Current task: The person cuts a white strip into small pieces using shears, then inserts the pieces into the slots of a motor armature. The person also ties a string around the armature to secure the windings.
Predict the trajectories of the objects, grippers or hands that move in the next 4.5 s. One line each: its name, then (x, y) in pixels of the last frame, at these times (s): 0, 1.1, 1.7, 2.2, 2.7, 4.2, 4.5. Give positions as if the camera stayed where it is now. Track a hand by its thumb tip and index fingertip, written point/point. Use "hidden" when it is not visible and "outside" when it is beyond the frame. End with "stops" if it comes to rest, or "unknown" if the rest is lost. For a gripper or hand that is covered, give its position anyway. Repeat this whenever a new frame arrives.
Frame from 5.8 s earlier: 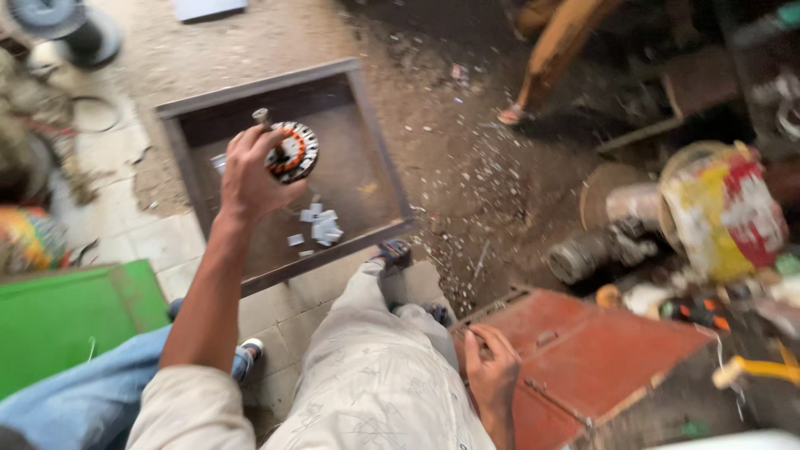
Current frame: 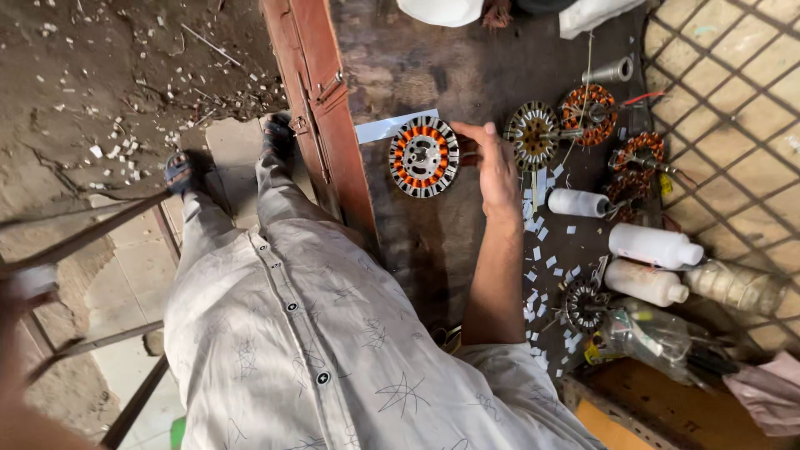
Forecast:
motor armature with orange windings and shaft: (422, 157) (420, 174) (399, 197) (396, 187) (391, 174) (395, 145) (395, 141)
small bunch of white insulation pieces: (34, 283) (406, 243) stops
small white insulation piece: hidden hidden hidden (427, 234) (390, 196) (402, 176) (400, 175)
left hand: (116, 251)/(126, 232) (407, 170)/(419, 143) (388, 203)/(411, 169) (393, 190)/(393, 166) (388, 180)/(386, 172) (386, 171)/(396, 154) (383, 170)/(400, 150)
right hand: (490, 114)/(448, 117) (419, 252)/(433, 247) (406, 256)/(413, 248) (430, 235)/(432, 228) (392, 199)/(400, 185) (406, 178)/(407, 179) (400, 180)/(403, 176)

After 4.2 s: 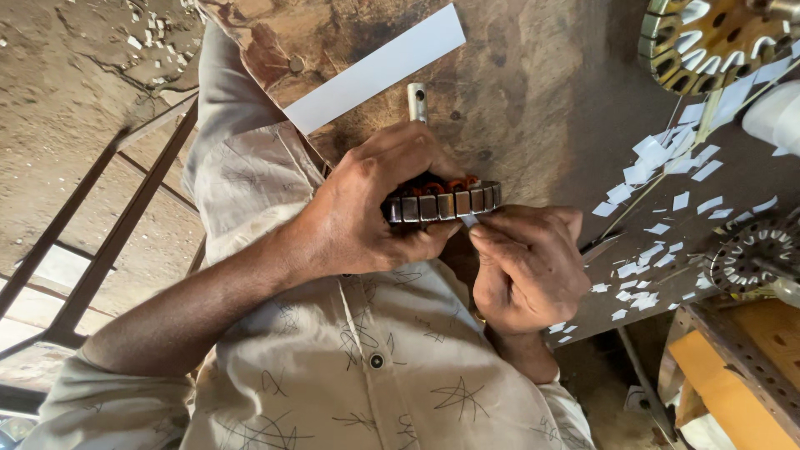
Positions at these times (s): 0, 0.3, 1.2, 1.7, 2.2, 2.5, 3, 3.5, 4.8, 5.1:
motor armature with orange windings and shaft: (441, 202) (441, 202) (442, 189) (454, 165) (442, 213) (407, 223) (430, 248) (422, 242) (430, 248) (431, 250)
small white insulation piece: hidden hidden hidden hidden hidden hidden hidden (496, 263) (453, 255) (455, 255)
left hand: (435, 219)/(455, 180) (428, 227)/(462, 174) (429, 217)/(462, 160) (441, 210)/(476, 135) (443, 231)/(462, 178) (422, 237)/(420, 200) (436, 259)/(442, 238) (429, 251)/(426, 229) (441, 262)/(439, 243) (443, 266)/(442, 245)
right hand: (477, 227)/(478, 232) (466, 226)/(470, 232) (491, 208)/(564, 184) (487, 196)/(586, 139) (539, 224)/(574, 195) (503, 236)/(513, 225) (489, 254)/(496, 245) (501, 266)/(510, 260) (466, 253)/(471, 261) (465, 256)/(471, 260)

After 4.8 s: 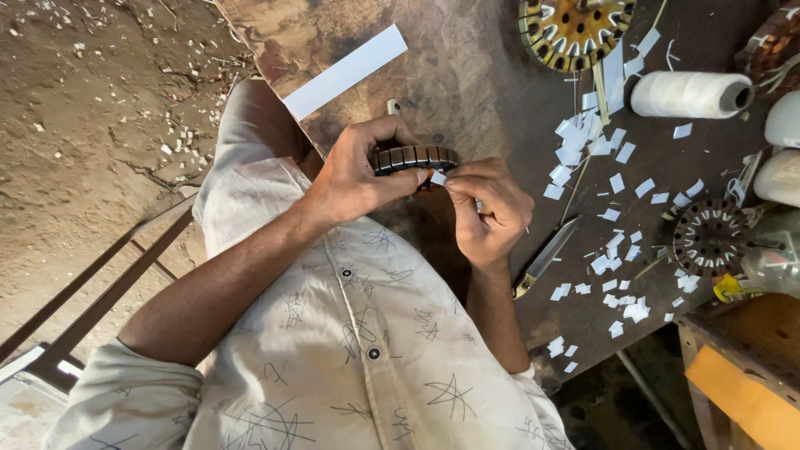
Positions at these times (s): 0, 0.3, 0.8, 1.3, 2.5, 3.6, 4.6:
motor armature with orange windings and shaft: (414, 162) (414, 160) (419, 155) (426, 156) (419, 204) (405, 193) (411, 201)
left hand: (426, 175)/(421, 158) (427, 174)/(424, 155) (426, 171)/(426, 146) (426, 176)/(432, 141) (402, 228)/(428, 200) (396, 210)/(407, 183) (386, 233)/(416, 201)
right hand: (449, 177)/(454, 179) (447, 174)/(453, 173) (454, 171)/(449, 168) (452, 177)/(452, 166) (429, 243)/(477, 218) (408, 227)/(435, 217) (437, 226)/(471, 208)

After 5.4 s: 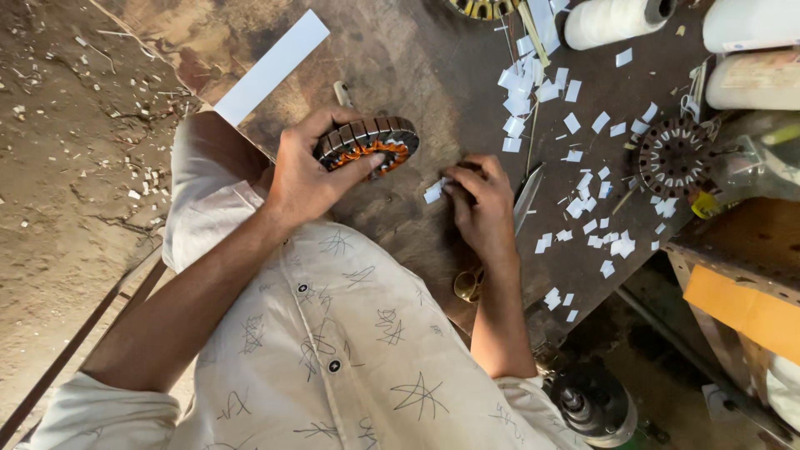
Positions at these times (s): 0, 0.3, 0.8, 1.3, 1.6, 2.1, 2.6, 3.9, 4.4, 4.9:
motor armature with orange windings and shaft: (368, 145) (357, 137) (358, 124) (362, 115) (368, 105) (374, 104) (382, 100) (375, 79) (373, 72) (369, 65)
small white insulation piece: (444, 183) (450, 183) (447, 158) (393, 128) (393, 118) (400, 116) (407, 112) hidden hidden hidden
left hand: (389, 158)/(376, 117) (385, 146)/(375, 114) (368, 136)/(369, 106) (365, 130)/(368, 101) (366, 126)/(378, 90) (374, 124)/(380, 89) (381, 121)/(386, 85) (373, 115)/(387, 55) (369, 91)/(376, 31) (355, 93)/(368, 30)
right hand: (448, 185)/(447, 167) (462, 188)/(462, 176) (454, 156)/(457, 146) (401, 126)/(406, 127) (405, 123)/(402, 119) (414, 124)/(405, 118) (425, 120)/(413, 110) (418, 87)/(455, 12) (415, 84)/(442, 25) (394, 88)/outside

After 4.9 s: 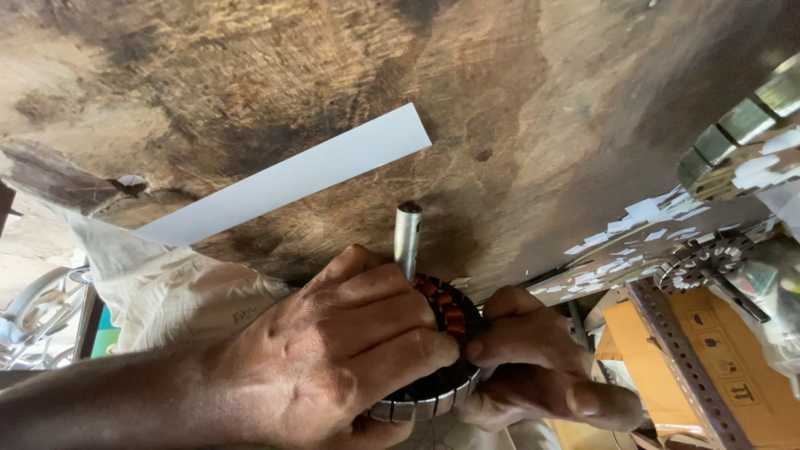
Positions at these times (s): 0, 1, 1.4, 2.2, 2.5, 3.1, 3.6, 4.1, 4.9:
motor armature with orange windings and shaft: (428, 352) (417, 351) (416, 350) (408, 372) (407, 374) outside outside outside outside
left hand: (400, 429)/(448, 345) (440, 413)/(461, 360) (426, 438)/(436, 371) outside/(448, 367) (414, 432)/(436, 359) outside outside outside outside
right hand: (447, 389)/(574, 384) (457, 393)/(557, 371) (498, 385)/(560, 372) (473, 368)/(540, 366) (473, 384)/(542, 367) outside outside outside outside

